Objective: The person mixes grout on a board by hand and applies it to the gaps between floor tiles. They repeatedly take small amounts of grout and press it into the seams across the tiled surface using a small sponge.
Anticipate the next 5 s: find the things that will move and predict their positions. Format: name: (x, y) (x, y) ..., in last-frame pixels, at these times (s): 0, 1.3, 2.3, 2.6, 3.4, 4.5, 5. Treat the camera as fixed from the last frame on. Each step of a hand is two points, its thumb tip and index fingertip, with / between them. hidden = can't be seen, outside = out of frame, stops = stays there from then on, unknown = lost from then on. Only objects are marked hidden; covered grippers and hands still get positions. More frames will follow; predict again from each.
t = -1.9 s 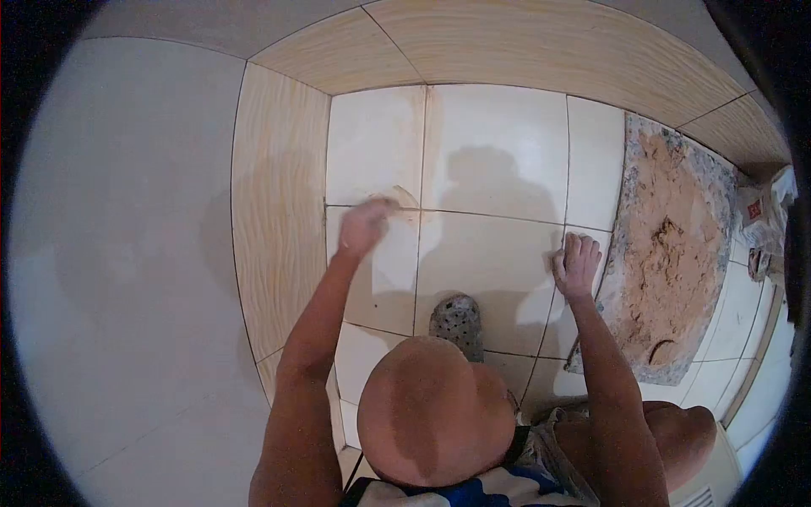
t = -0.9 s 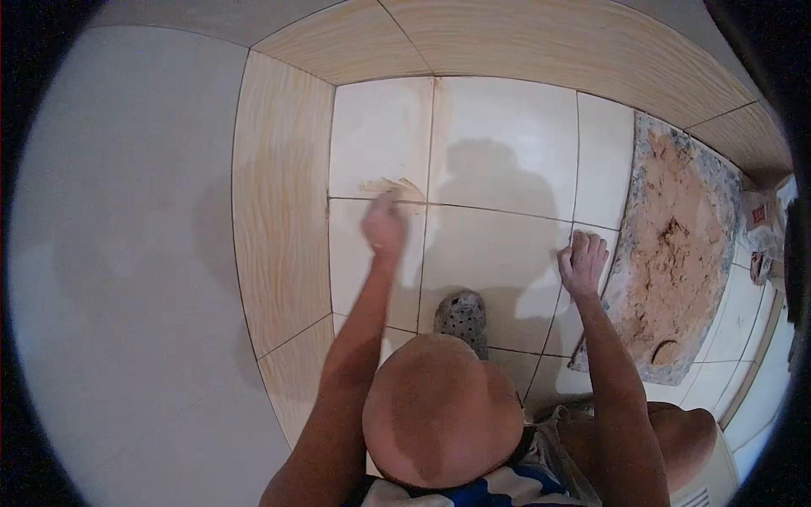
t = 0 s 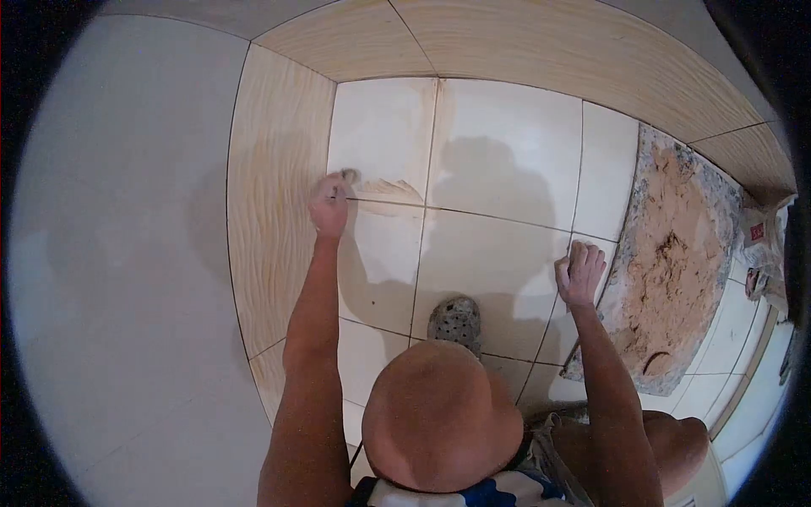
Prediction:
small grout-covered sponge: (348, 176) (368, 198) (353, 210) (339, 194) (331, 191) stops
left hand: (342, 190)/(343, 180) (367, 209)/(366, 201) (345, 217)/(345, 212) (337, 206)/(337, 202) (331, 202)/(325, 192) (331, 226)/(324, 203) (329, 207)/(323, 202)

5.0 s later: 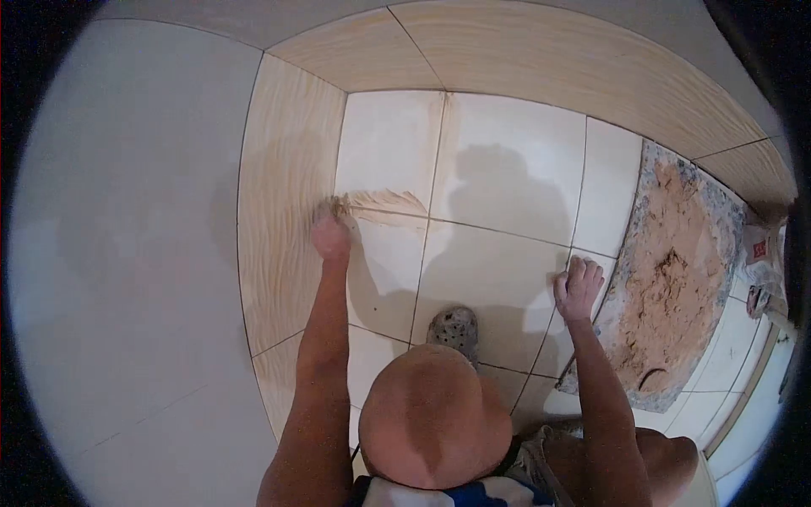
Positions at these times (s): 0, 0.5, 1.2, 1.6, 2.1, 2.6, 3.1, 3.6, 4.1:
small grout-covered sponge: (338, 204) (335, 222) (371, 209) (423, 206) (418, 225) (371, 198) (406, 200) (465, 214) (459, 237)
left hand: (336, 215)/(331, 209) (343, 225)/(339, 219) (365, 221)/(367, 206) (423, 220)/(422, 202) (404, 237)/(411, 221) (371, 205)/(371, 199) (403, 215)/(408, 203) (454, 224)/(465, 213) (444, 243)/(453, 231)
right hand: (564, 276)/(576, 257) (566, 276)/(575, 259) (565, 273)/(575, 256) (565, 275)/(576, 259) (566, 275)/(575, 258) (565, 275)/(575, 257) (565, 275)/(577, 257) (564, 284)/(576, 265) (565, 293)/(577, 275)

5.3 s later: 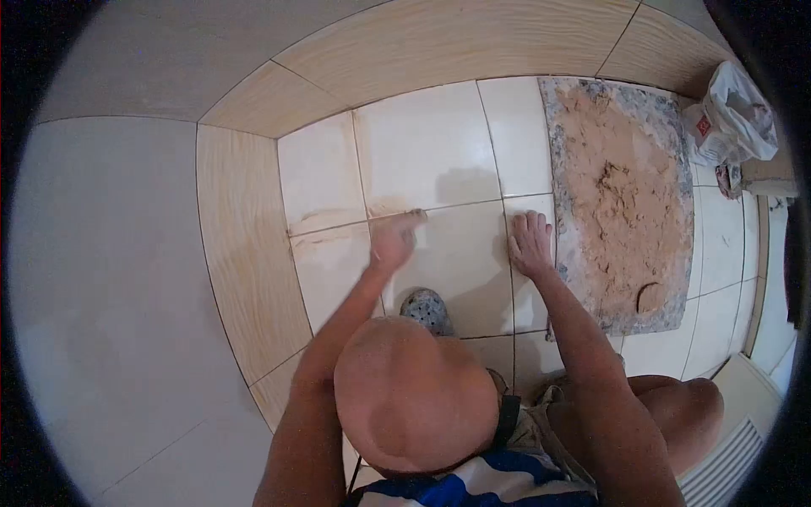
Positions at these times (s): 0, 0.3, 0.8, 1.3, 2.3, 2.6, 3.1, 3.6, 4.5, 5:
small grout-covered sponge: (417, 217) (430, 221) (411, 202) (419, 198) (361, 192) (361, 200) (375, 221) (396, 210) (404, 208) (419, 210)
left hand: (405, 221)/(413, 207) (421, 236)/(429, 225) (405, 214)/(407, 198) (416, 213)/(420, 199) (366, 207)/(371, 188) (357, 214)/(362, 194) (373, 236)/(377, 218) (382, 227)/(386, 208) (393, 215)/(406, 207) (415, 227)/(419, 206)

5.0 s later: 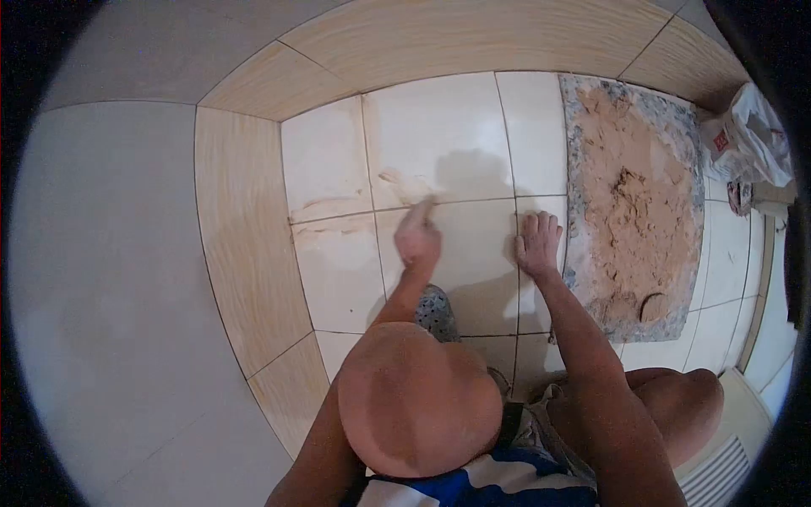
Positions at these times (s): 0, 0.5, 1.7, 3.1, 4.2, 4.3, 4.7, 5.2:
small grout-covered sponge: (428, 204) (437, 200) (607, 203) (351, 222) (386, 243) (387, 257) (390, 258) (388, 277)
left hand: (424, 222)/(429, 201) (437, 218)/(442, 196) (598, 216)/(615, 209) (352, 229)/(349, 220) (386, 253)/(386, 240) (380, 265)/(382, 252) (390, 273)/(390, 258) (391, 288)/(392, 277)
right hand: (517, 240)/(527, 220) (518, 240)/(528, 221) (719, 224)/(726, 218) (514, 221)/(514, 205) stops

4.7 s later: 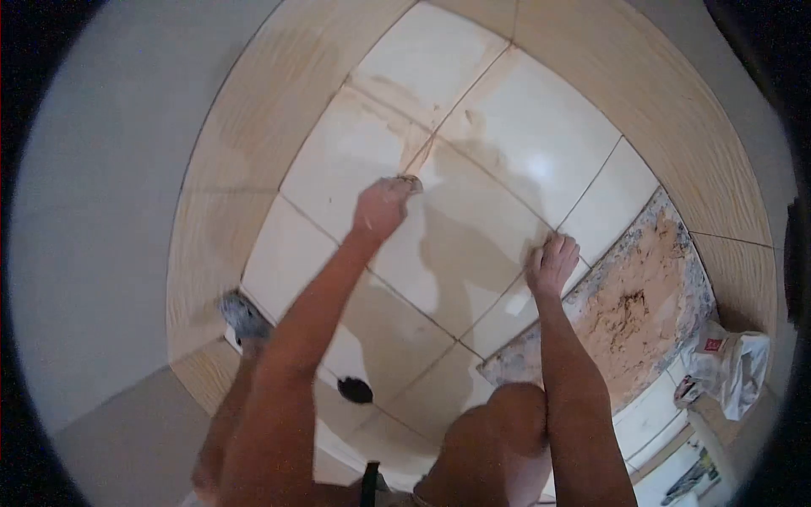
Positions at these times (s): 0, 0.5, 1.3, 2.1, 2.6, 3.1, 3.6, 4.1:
small grout-covered sponge: (412, 185) (398, 199) (401, 199) (379, 213) (384, 215) (402, 128) (383, 96) (383, 100)
left hand: (400, 197)/(413, 185) (392, 210)/(401, 202) (392, 206)/(400, 196) (366, 221)/(384, 214) (368, 223)/(388, 217) (389, 135)/(404, 128) (376, 106)/(385, 99) (380, 111)/(387, 100)

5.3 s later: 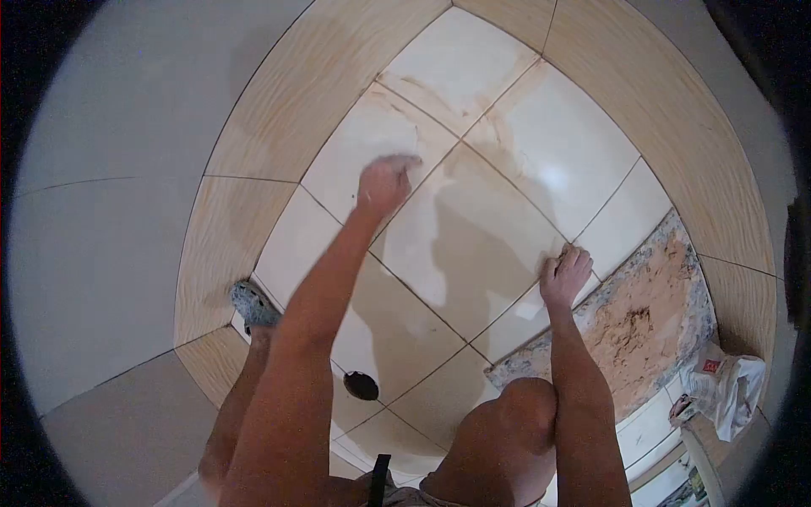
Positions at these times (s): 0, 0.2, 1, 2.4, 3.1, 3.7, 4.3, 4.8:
small grout-covered sponge: (412, 162) (393, 224) (408, 219) hidden (430, 262) (391, 198) (399, 220) (385, 227)
left hand: (402, 174)/(415, 165) (382, 223)/(397, 218) (401, 232)/(404, 218) (616, 335)/(633, 321) (418, 276)/(419, 272) (381, 207)/(389, 191) (388, 225)/(402, 213) (375, 235)/(387, 225)

